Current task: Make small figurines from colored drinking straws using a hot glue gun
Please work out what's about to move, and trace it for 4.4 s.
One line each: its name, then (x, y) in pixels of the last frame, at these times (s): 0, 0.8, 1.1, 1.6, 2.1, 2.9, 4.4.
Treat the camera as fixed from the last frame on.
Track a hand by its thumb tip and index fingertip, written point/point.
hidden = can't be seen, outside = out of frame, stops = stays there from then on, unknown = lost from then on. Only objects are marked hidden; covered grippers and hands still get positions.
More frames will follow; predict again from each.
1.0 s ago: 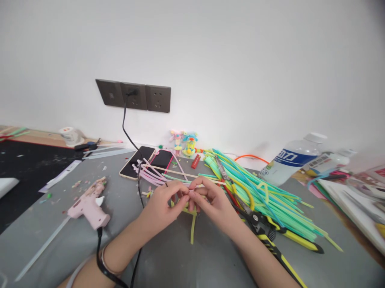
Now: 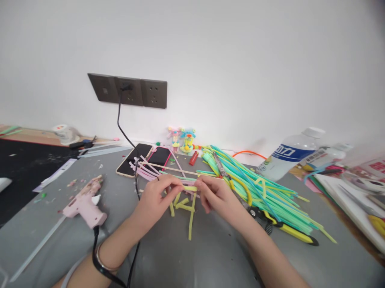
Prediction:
yellow pipe cleaner: (192, 212) (197, 205) (203, 197) (220, 171) (214, 175) (213, 179) (213, 179)
right hand: (193, 183)/(194, 197) (197, 200)/(200, 203) (197, 190)/(202, 187) (219, 164)/(217, 170) (202, 173)/(206, 174) (193, 180)/(195, 185) (194, 180)/(196, 182)

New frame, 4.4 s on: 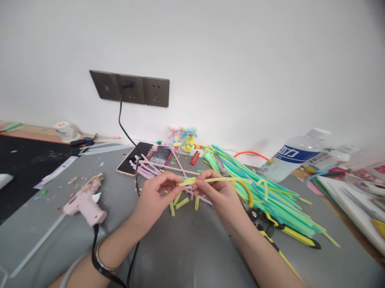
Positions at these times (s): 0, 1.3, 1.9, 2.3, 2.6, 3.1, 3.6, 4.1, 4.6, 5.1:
short folded yellow pipe cleaner: (188, 182) (189, 182) (190, 184) (189, 190) (186, 214) stops
yellow pipe cleaner: (215, 179) (215, 182) (214, 192) (215, 184) (213, 190) (213, 194) (196, 209) (207, 195) (206, 182) (198, 181)
left hand: (183, 185)/(183, 184) (183, 185)/(185, 187) (183, 189)/(187, 191) (185, 195)/(187, 199) (186, 190)/(188, 199) (189, 191)/(185, 199) (184, 180)/(181, 189) (185, 181)/(185, 188) (191, 189)/(185, 190) (196, 198)/(190, 204)
right hand: (195, 179)/(198, 182) (198, 181)/(196, 183) (200, 183)/(197, 187) (200, 181)/(197, 184) (194, 189)/(193, 195) (194, 192)/(193, 196) (185, 200)/(181, 194) (193, 189)/(190, 188) (195, 183)/(195, 186) (193, 188)/(194, 187)

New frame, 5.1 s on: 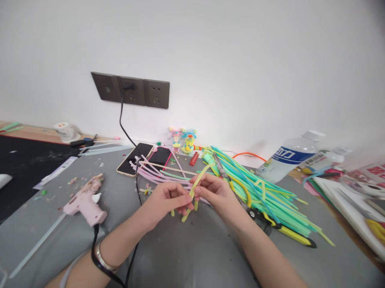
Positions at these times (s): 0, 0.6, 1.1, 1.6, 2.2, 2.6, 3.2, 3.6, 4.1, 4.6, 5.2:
yellow pipe cleaner: (197, 181) (194, 194) (194, 195) (194, 194) (192, 198) (192, 187) (188, 198) (187, 199) (187, 198) (186, 192) (186, 186)
left hand: (195, 197)/(189, 204) (198, 209)/(196, 213) (198, 208)/(193, 212) (196, 201)/(189, 207) (192, 193)/(188, 200) (190, 187)/(187, 195) (193, 200)/(178, 206) (195, 204)/(180, 210) (190, 195)/(178, 202) (185, 185)/(177, 194) (186, 188)/(184, 185)
right hand: (192, 188)/(193, 187) (191, 200)/(191, 204) (190, 196)/(191, 199) (191, 192)/(193, 196) (192, 194)/(191, 202) (190, 188)/(186, 188) (186, 191)/(188, 197) (186, 192)/(187, 199) (189, 191)/(189, 196) (185, 197)/(181, 188) (188, 187)/(186, 191)

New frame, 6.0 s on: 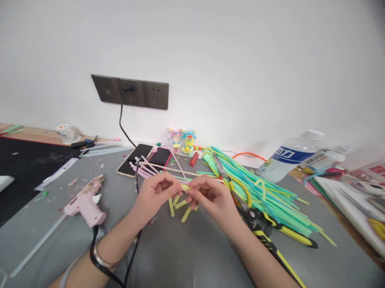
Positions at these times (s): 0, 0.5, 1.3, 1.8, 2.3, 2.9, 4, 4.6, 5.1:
yellow pipe cleaner: (186, 188) (183, 186) (182, 187) (179, 184) (185, 200) (189, 209) (191, 204) (192, 192) (189, 190)
left hand: (183, 185)/(180, 190) (184, 185)/(183, 187) (186, 184)/(185, 187) (185, 183)/(184, 187) (192, 200)/(188, 204) (194, 212)/(192, 214) (194, 207)/(192, 211) (193, 200)/(192, 201) (187, 193)/(187, 200)
right hand: (188, 190)/(187, 190) (188, 190)/(189, 193) (184, 194)/(186, 193) (191, 189)/(191, 193) (192, 204)/(192, 205) (190, 217)/(193, 208) (191, 210)/(188, 202) (190, 191)/(192, 196) (186, 189)/(188, 196)

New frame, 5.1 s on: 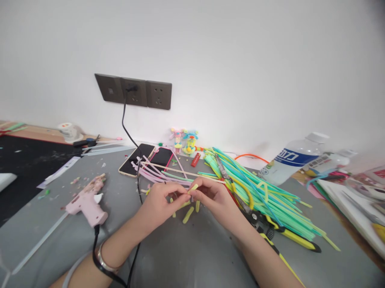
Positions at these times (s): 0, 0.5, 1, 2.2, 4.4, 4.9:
yellow pipe cleaner: (191, 190) (191, 189) (191, 188) (184, 184) (177, 200) (177, 200)
left hand: (189, 194)/(189, 201) (188, 193)/(185, 202) (189, 192)/(187, 202) (180, 187)/(181, 189) (147, 169)/(169, 191) (153, 170)/(172, 194)
right hand: (188, 190)/(190, 196) (187, 191)/(189, 195) (188, 188)/(191, 195) (194, 195)/(203, 201) unknown

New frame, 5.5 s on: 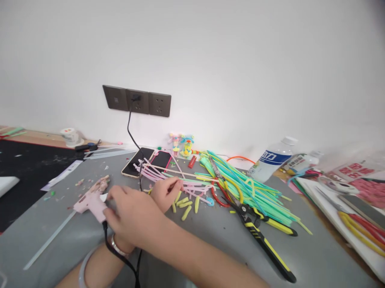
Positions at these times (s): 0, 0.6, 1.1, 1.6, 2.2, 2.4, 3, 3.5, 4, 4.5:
pink hot glue gun: (92, 202) (103, 179) (118, 177) (179, 163) (210, 174) (211, 173) (216, 174) (206, 175) (208, 174) (213, 172)
yellow pipe cleaner: (178, 196) hidden hidden hidden hidden (177, 192) (180, 179) (185, 187) (188, 188) (188, 183)
left hand: (183, 181)/(181, 194) (182, 190)/(176, 198) (184, 191)/(179, 195) (183, 192)/(179, 194) (175, 197)/(176, 198) (177, 192)/(179, 193) (186, 179)/(182, 183) (188, 187)/(188, 187) (188, 189)/(190, 187) (182, 182)/(182, 184)
right hand: (103, 212)/(107, 202) (98, 191)/(104, 190) (119, 192)/(140, 180) (178, 178)/(173, 170) (205, 175)/(192, 174) (206, 174)/(193, 174) (210, 175)/(199, 177) (191, 185)/(192, 179) (192, 186)/(193, 177) (201, 177)/(199, 176)

